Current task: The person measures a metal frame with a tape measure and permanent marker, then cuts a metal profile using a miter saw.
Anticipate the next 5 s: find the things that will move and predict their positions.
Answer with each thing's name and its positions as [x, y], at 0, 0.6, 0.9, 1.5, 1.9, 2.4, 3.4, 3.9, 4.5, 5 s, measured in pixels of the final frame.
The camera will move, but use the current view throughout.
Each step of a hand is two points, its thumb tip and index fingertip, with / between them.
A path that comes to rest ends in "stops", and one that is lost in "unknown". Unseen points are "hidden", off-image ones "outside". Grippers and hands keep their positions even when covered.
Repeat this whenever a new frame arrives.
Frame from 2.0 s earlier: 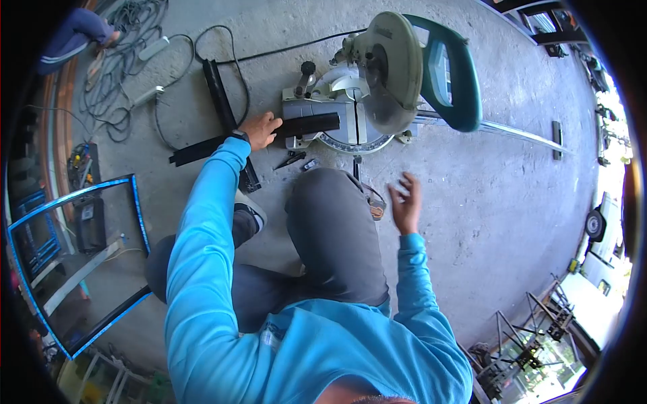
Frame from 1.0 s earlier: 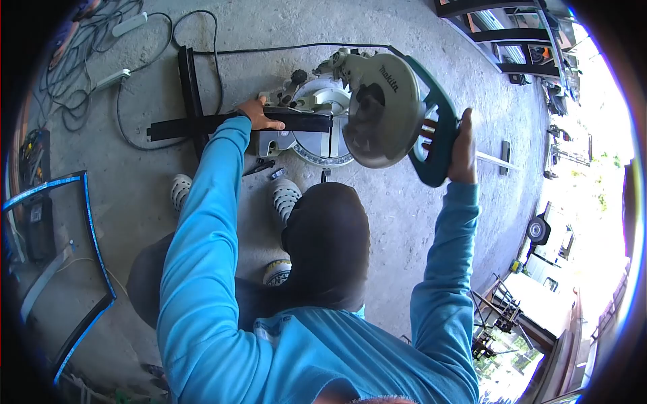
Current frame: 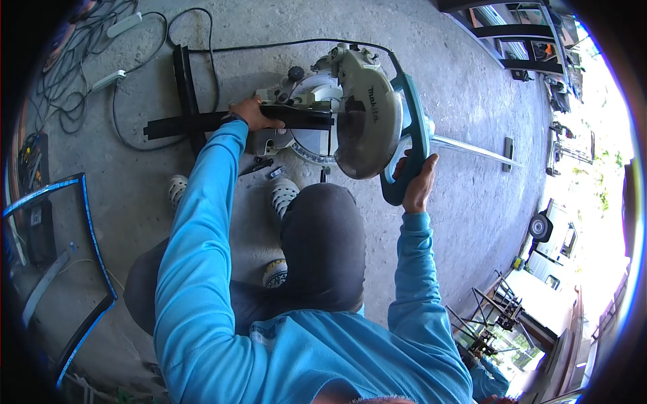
long black aluminum profile with printed film: [237, 120] [238, 120] [238, 120] [238, 120] [238, 118] [238, 118] [239, 118] [239, 117] [211, 127] [218, 161]
Makita miter saw with teal handle: [371, 121] [369, 121] [370, 122] [369, 122] [369, 122] [370, 122] [370, 122] [370, 122] [399, 123] [399, 123]
short black aluminum profile offcut: hidden hidden hidden hidden hidden hidden hidden hidden [366, 213] [314, 201]
left hand: [281, 127]/[257, 102] [280, 128]/[260, 97] [282, 128]/[260, 97] [280, 127]/[260, 98] [281, 128]/[260, 97] [281, 128]/[261, 97] [281, 128]/[260, 97] [281, 129]/[261, 97] [233, 135]/[213, 116] [215, 196]/[210, 155]
right hand: [438, 156]/[406, 154] [436, 159]/[404, 156] [435, 159]/[404, 157] [434, 160]/[401, 157] [434, 161]/[401, 158] [433, 161]/[401, 158] [431, 163]/[400, 158] [430, 163]/[400, 158] [493, 180]/[488, 158] [318, 212]/[320, 206]

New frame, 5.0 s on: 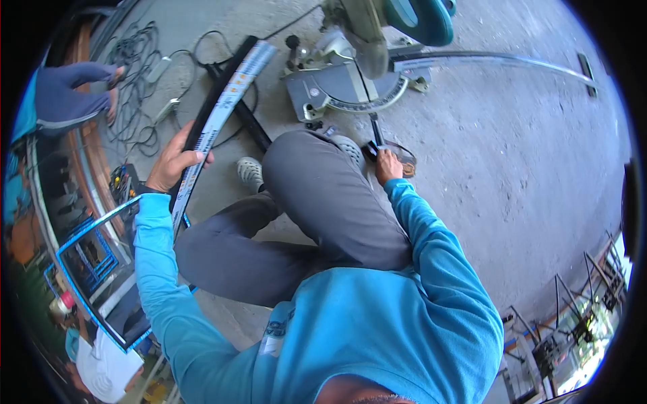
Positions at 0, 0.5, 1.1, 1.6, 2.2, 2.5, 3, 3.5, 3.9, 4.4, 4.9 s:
long black aluminum profile with printed film: [207, 129] [230, 212] [249, 235] [252, 233] [259, 230] [261, 231] [259, 223] [221, 244] [229, 240] [220, 182] [211, 197]
short black aluminum profile offcut: [373, 151] [419, 181] [396, 219] [394, 219] [398, 210] [396, 216] [392, 213] [403, 220] [418, 273] [351, 251] [364, 283]
left hand: [203, 151]/[208, 128] [237, 235]/[233, 193] [252, 252]/[254, 217] [254, 242]/[261, 212] [259, 244]/[270, 211] [263, 242]/[271, 210] [268, 238]/[277, 203] [279, 260]/[272, 221] [286, 266]/[278, 225] [268, 202]/[262, 166] [279, 223]/[275, 185]
right hand: [380, 162]/[381, 155] [407, 196]/[419, 165] [395, 219]/[384, 198] [394, 216]/[387, 195] [388, 224]/[385, 193] [393, 217]/[386, 196] [396, 220]/[390, 198] [399, 215]/[396, 197] [424, 237]/[418, 203] [369, 217]/[370, 166] [388, 230]/[389, 198]

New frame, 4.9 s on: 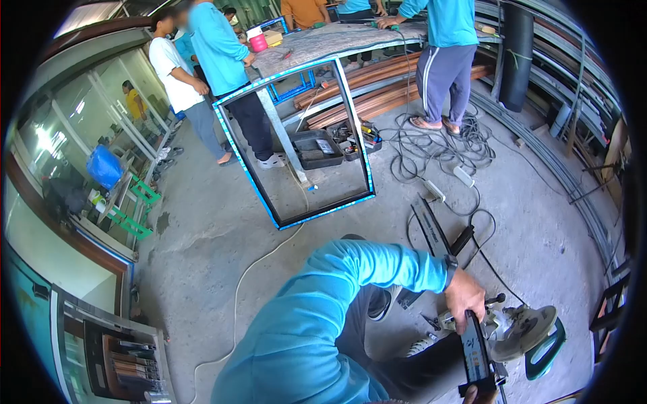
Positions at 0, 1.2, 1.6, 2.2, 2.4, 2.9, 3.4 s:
long black aluminum profile with printed film: [458, 288] [454, 296] [467, 268] [438, 296] [417, 308] [421, 325] [399, 294]
short black aluminum profile offcut: [482, 385] outside [460, 396] [463, 402] [456, 400] [446, 399] hidden
black permanent marker: hidden hidden [412, 302] [455, 391] hidden hidden hidden
left hand: [456, 336]/[470, 327] [433, 322]/[430, 319] [425, 300]/[427, 298] [429, 398]/[433, 394] [430, 374]/[456, 360] [423, 365]/[446, 357] [413, 370]/[433, 356]
right hand: [475, 387]/[484, 380] outside [456, 398]/[461, 387] outside/[458, 396] [454, 402]/[453, 395] [445, 402]/[450, 391] [452, 363]/[458, 351]

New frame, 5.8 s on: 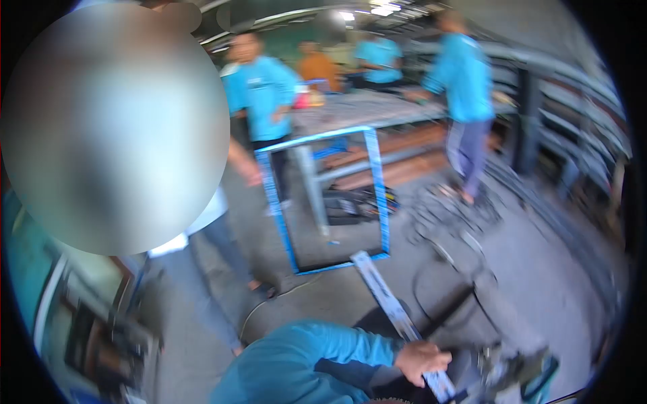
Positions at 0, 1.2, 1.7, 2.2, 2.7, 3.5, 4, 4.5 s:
long black aluminum profile with printed film: [402, 323] [412, 349] [421, 349] [417, 343] [413, 339] stops
black permanent marker: hidden hidden [440, 361] [428, 365] [426, 380] [416, 382] [420, 391] [414, 336]
left hand: [421, 384]/[438, 369] outside/[480, 403] [447, 358]/[452, 358] [438, 379]/[441, 377] [438, 387]/[443, 382] [431, 389]/[433, 386] [435, 393]/[437, 391] [408, 352]/[431, 336]

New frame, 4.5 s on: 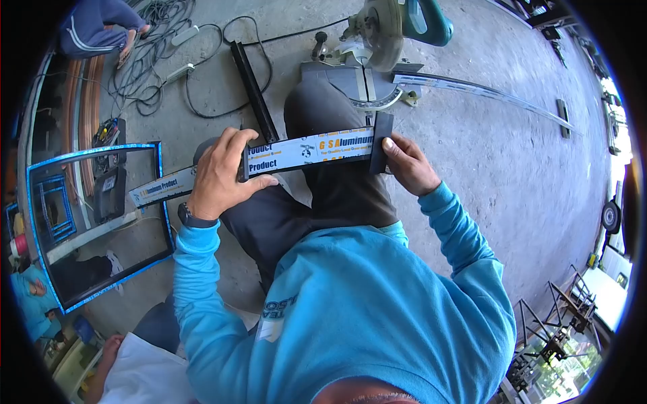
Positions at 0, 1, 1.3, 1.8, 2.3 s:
long black aluminum profile with printed film: [251, 162] [123, 85] [219, 138] [233, 154] [232, 188]
short black aluminum profile offcut: [381, 142] [420, 150] [419, 136] [376, 139] [375, 156]
black permanent marker: [246, 164] [157, 183] [136, 189] [162, 214] hidden
left hand: [270, 176]/[255, 137] [62, 127]/[69, 116] [132, 160]/[137, 149] [162, 184]/[172, 177] [259, 211]/[246, 167]
right hand: [385, 141]/[366, 133] [439, 162]/[414, 114] [440, 138]/[393, 111] [377, 145]/[369, 119] [369, 175]/[369, 144]

